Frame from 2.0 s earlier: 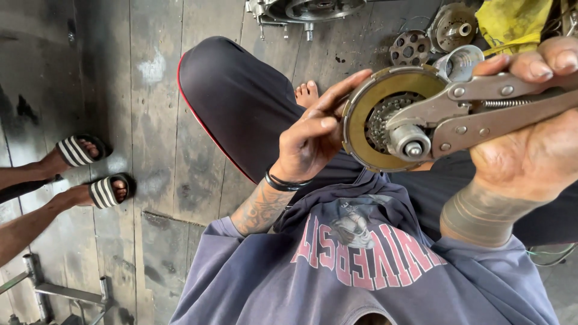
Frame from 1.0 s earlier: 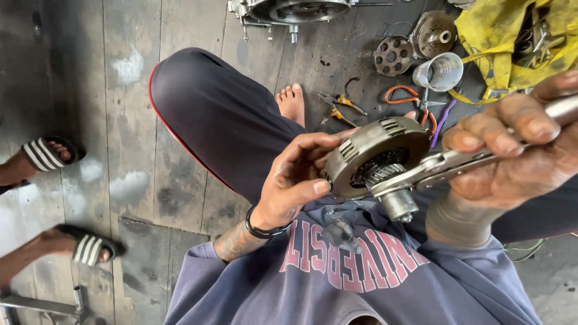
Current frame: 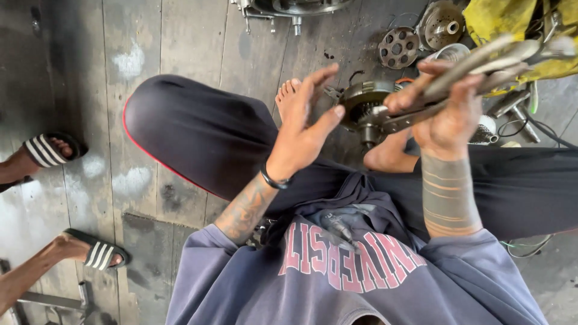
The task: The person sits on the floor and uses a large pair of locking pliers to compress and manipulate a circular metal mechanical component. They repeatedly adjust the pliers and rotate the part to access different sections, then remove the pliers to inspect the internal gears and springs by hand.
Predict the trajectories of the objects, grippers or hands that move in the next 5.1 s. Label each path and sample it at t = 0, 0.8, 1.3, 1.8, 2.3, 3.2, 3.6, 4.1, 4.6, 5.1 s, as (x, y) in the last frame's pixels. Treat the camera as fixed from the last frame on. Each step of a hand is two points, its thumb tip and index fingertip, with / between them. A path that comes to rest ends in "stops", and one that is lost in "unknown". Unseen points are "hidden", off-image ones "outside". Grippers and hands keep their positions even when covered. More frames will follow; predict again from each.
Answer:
large steel locking pliers: (452, 90) (334, 82) (336, 88) (330, 86) (335, 84) (346, 88) (346, 76) (340, 83) (339, 115) (328, 121)
round metal clutch assembly with geared shaft: (368, 107) (346, 108) (366, 69) (357, 60) stops
left hand: (341, 116)/(338, 71) (322, 57)/(332, 65) (315, 86)/(312, 88) (309, 90)/(303, 90) (326, 107)/(326, 116) (341, 130)/(337, 117) (334, 109)/(325, 102) (340, 112)/(329, 98) (335, 92)/(326, 79) (336, 87)/(328, 76)
right hand: (473, 83)/(421, 66) (331, 91)/(333, 96) (323, 107)/(319, 106) (319, 105)/(323, 92) (351, 93)/(367, 77) (345, 128)/(353, 119) (363, 122)/(367, 118) (360, 108)/(360, 104) (370, 128)/(364, 124) (363, 61)/(378, 50)

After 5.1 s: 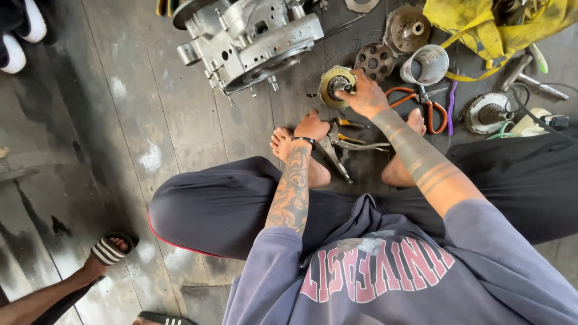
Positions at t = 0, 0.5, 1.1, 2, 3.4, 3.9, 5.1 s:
round metal clutch assembly with geared shaft: (339, 87) (336, 88) (365, 91) (346, 155) (341, 189) (335, 175) (338, 155)
left hand: (322, 125)/(315, 114) (324, 125)/(316, 115) (302, 113)/(300, 90) (300, 208)/(324, 108) (287, 173)/(383, 140) (280, 151)/(372, 121) (272, 150)/(352, 101)
right hand: (340, 94)/(353, 78) (333, 92)/(343, 85) (387, 80)/(389, 84) (356, 191)/(366, 162) (432, 164)/(434, 146) (437, 144)/(435, 122) (391, 205)/(399, 161)

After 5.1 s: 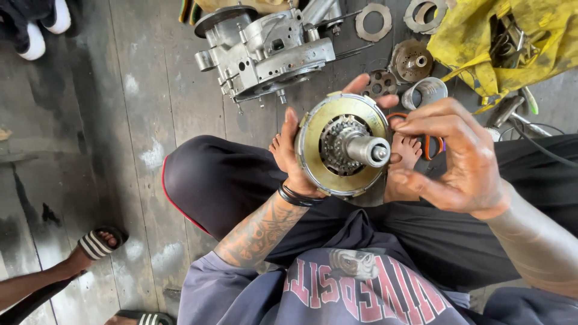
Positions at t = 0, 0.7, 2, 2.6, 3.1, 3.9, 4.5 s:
round metal clutch assembly with geared shaft: (343, 144) (359, 150) (362, 122) (359, 128) (339, 124) (333, 122) (342, 144)
left hand: (290, 113)/(364, 79) (377, 121)/(367, 98) (366, 92)/(363, 93) (384, 160)/(364, 91) (356, 121)/(341, 93) (346, 124)/(330, 95) (358, 174)/(350, 107)
right hand: (394, 172)/(403, 127) (361, 171)/(373, 160) (376, 97)/(382, 102) (362, 134)/(355, 130) (359, 123)/(367, 125) (355, 133)/(351, 121) (349, 152)/(344, 141)

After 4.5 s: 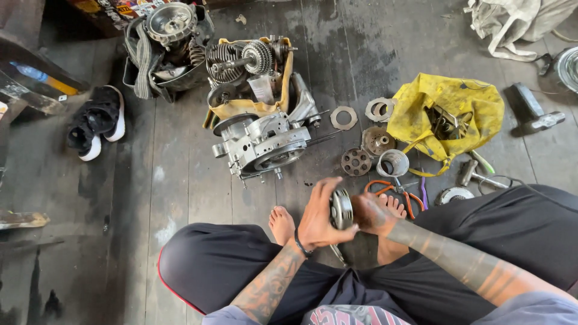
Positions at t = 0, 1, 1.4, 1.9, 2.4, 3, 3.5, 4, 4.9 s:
round metal clutch assembly with geared shaft: (341, 209) (327, 201) (331, 205) (323, 196) (321, 204) (328, 201) (330, 204) (333, 204) (332, 199)
left hand: (354, 230)/(340, 176) (314, 175)/(328, 179) (316, 175)/(336, 184) (330, 197)/(320, 166) (310, 178)/(326, 181) (323, 178)/(318, 182) (305, 192)/(335, 174) (307, 190)/(341, 175) (317, 190)/(335, 173)
right hand: (351, 217)/(345, 207) (338, 193)/(341, 196) (349, 206)/(343, 197) (346, 195)/(343, 193) (344, 200)/(340, 192) (349, 195)/(351, 199) (348, 222)/(353, 194) (363, 217)/(349, 200) (359, 201)/(356, 194)

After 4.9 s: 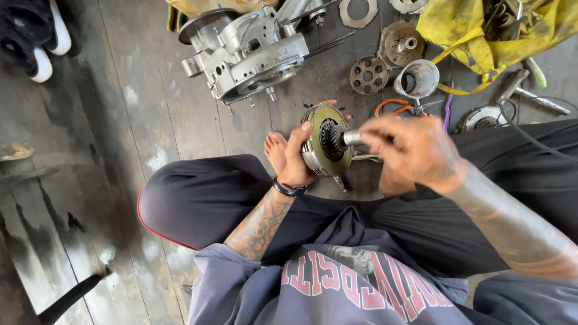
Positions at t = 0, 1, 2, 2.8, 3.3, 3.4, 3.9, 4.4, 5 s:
left hand: (309, 130)/(333, 100) (304, 119)/(322, 103) (307, 116)/(340, 130) (304, 121)/(336, 131) (297, 122)/(307, 127) (304, 120)/(315, 126) (308, 118)/(313, 122) stops
right hand: (363, 142)/(360, 133) (352, 138)/(347, 135) (359, 136)/(356, 127) (370, 136)/(351, 128) (357, 134)/(347, 129) (364, 138)/(344, 125) (354, 139)/(353, 137) (352, 125)/(364, 143) (350, 128)/(370, 144)

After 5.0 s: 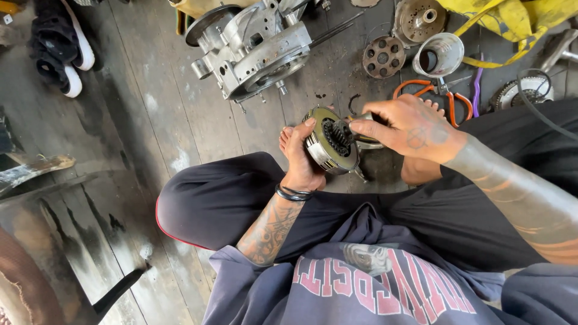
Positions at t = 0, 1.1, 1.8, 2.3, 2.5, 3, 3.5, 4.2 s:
left hand: (314, 113)/(318, 113) (303, 117)/(322, 110) (309, 113)/(328, 112) (311, 114)/(331, 112) (312, 109)/(322, 111) (304, 115)/(314, 118) (307, 117)/(319, 124) (321, 112)/(330, 126)
right hand: (355, 123)/(379, 138) (364, 135)/(355, 130) (358, 133)/(367, 133) (352, 133)/(359, 126) (353, 135)/(358, 135) (345, 128)/(351, 120) (366, 143)/(359, 123) (371, 137)/(362, 124)

